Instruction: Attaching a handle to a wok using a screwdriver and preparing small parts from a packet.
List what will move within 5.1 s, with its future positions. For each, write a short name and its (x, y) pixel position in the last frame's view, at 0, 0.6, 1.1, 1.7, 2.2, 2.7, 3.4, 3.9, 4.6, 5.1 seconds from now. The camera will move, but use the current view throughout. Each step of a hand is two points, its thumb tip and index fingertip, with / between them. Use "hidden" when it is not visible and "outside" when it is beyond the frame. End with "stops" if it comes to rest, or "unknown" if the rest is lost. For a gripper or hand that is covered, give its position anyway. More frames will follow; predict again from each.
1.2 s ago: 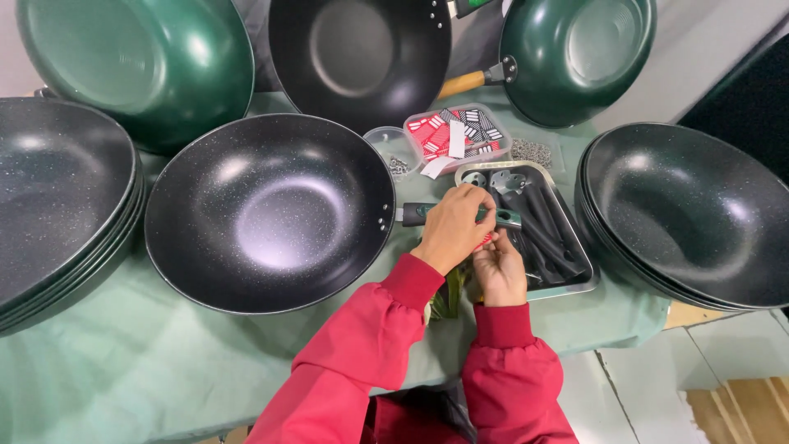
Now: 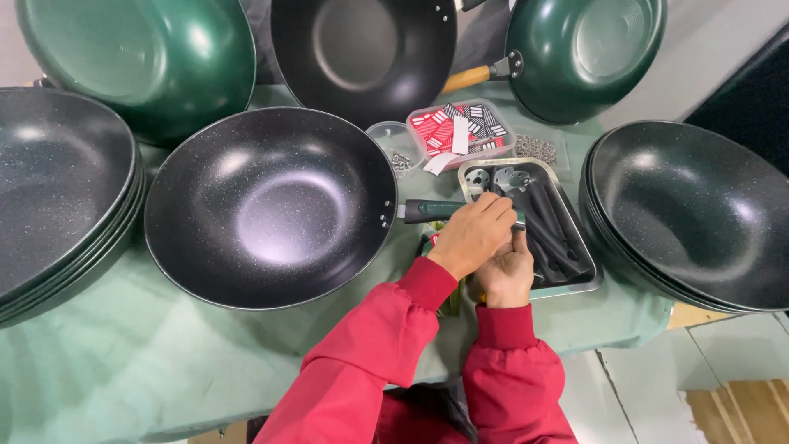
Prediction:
red and white striped tag: (440, 226) (455, 229) (449, 232) (444, 239) hidden hidden hidden (492, 252) (490, 259) (486, 263)
left hand: (507, 223)/(502, 223) (523, 218)/(519, 224) (506, 216)/(505, 218) (503, 219)/(500, 224) (501, 220)/(496, 226) (498, 221)/(508, 210) (499, 221)/(521, 188) (503, 221)/(510, 180) stops
right hand: (522, 230)/(508, 216) (523, 232)/(506, 219) (522, 234)/(508, 222) (526, 237)/(525, 223) (511, 224)/(509, 218) (506, 227)/(509, 220) (512, 222)/(514, 218) stops

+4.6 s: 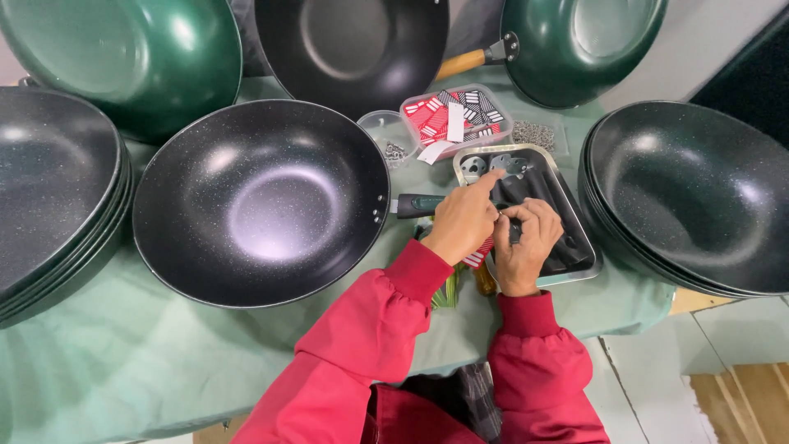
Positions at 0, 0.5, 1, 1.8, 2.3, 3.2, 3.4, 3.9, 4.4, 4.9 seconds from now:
red and white striped tag: (478, 252) (473, 256) (475, 258) (482, 259) (457, 250) stops
green and white patterned cloth: (445, 285) (445, 285) (445, 285) (445, 285) (445, 285) (478, 234) (480, 202) (441, 199) (436, 188) (440, 189)
left hand: (492, 210)/(498, 173) (490, 211)/(502, 170) (492, 214)/(503, 167) (503, 212)/(526, 177) (452, 192)/(465, 173) (351, 271)/(348, 260) (351, 269)/(351, 261) stops
right hand: (504, 212)/(507, 212) (502, 211)/(506, 212) (503, 209)/(503, 213) (508, 211)/(510, 212) (512, 232)/(502, 226) (500, 247)/(493, 215) (479, 198)/(486, 174) (420, 204)/(418, 191) (398, 210)/(398, 192) (408, 217)/(403, 198)

